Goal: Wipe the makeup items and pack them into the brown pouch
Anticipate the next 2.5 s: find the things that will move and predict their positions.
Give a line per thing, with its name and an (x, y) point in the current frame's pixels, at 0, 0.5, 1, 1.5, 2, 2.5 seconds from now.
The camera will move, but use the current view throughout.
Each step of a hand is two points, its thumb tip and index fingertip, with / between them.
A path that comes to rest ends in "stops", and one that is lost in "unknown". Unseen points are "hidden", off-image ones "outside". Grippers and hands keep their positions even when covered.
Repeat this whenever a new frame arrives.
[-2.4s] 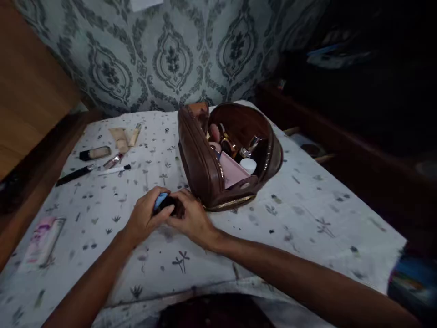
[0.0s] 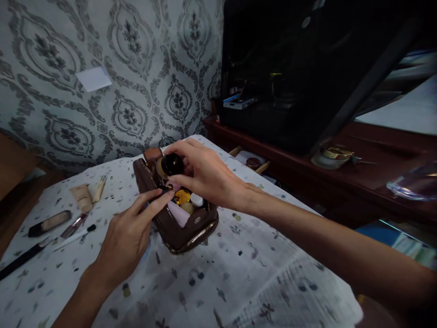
blue cloth: hidden (148, 245) hidden hidden hidden (123, 256)
round black compact: (172, 164) hidden hidden hidden (183, 194) (183, 194)
left hand: (149, 211)/(173, 193) (149, 217)/(169, 196) (150, 219)/(169, 194) (148, 217)/(170, 195) (140, 224)/(156, 198) (134, 274)/(137, 247)
right hand: (172, 173)/(162, 155) (181, 189)/(176, 186) (180, 194)/(177, 192) (173, 188)/(173, 194) (168, 168)/(162, 178) (119, 289)/(105, 303)

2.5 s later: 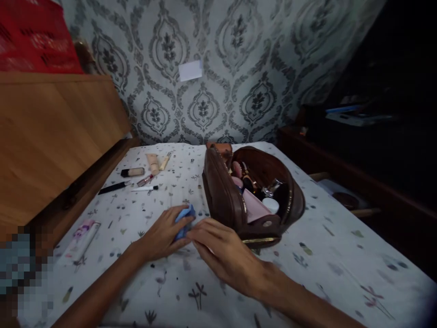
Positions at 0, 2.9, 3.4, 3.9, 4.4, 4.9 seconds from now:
blue cloth: (183, 220) hidden hidden (132, 188) (169, 205) (157, 201)
right hand: (195, 241)/(183, 244) (184, 238)/(174, 233) (184, 238)/(174, 231) (185, 237)/(175, 234) (185, 235)/(176, 232) (183, 232)/(175, 230)

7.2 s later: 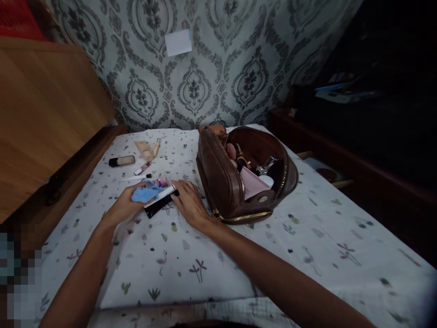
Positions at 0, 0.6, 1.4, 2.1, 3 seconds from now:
blue cloth: (145, 194) (166, 204) (133, 186) (153, 197) (149, 190)
slim white cosmetic stick: (160, 195) (172, 195) (160, 193) (162, 189) (154, 201)
left hand: (158, 196)/(154, 189) (169, 204)/(171, 197) (149, 180)/(142, 194) (167, 194)/(162, 203) (150, 194)/(151, 182)
right hand: (173, 195)/(168, 183) (169, 198)/(172, 197) (166, 201)/(172, 202) (166, 200)/(171, 208) (160, 210)/(164, 209)

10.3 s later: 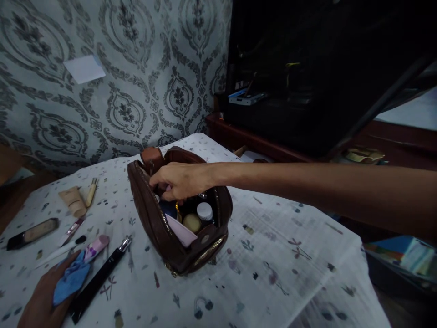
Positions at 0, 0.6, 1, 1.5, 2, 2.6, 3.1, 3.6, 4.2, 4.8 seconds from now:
blue cloth: hidden (73, 275) (74, 270) (46, 281) (56, 298) (30, 325) outside (52, 309) (48, 318) (18, 314)
pink and white squeeze tube: (94, 249) (94, 249) (94, 249) (94, 249) (113, 266) (107, 271) (94, 258) (96, 251) (110, 264) (103, 257)
right hand: (167, 196)/(157, 201) (157, 183)/(154, 185) (102, 323)/(96, 323) (97, 295)/(92, 283) (80, 285)/(97, 277) (67, 300)/(88, 282) (71, 301)/(96, 283) outside/(91, 301) (73, 301)/(80, 315) (76, 290)/(87, 311)

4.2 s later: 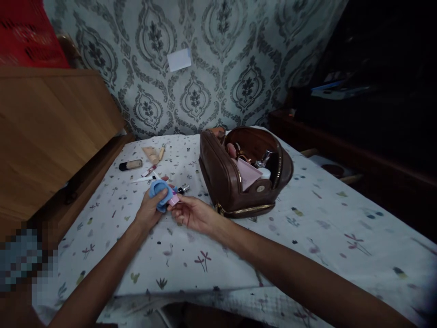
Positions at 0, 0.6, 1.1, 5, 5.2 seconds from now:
blue cloth: (160, 194) (149, 186) (152, 189) hidden (203, 210)
pink and white squeeze tube: (172, 198) (169, 192) (172, 190) (188, 194) (256, 181)
left hand: (169, 188)/(166, 183) (156, 179)/(152, 181) (160, 182)/(155, 186) (203, 199)/(205, 195) (202, 208)/(212, 196)
right hand: (171, 192)/(172, 202) (174, 188)/(174, 203) (177, 187)/(183, 192) (276, 181)/(258, 166) (307, 156)/(299, 148)

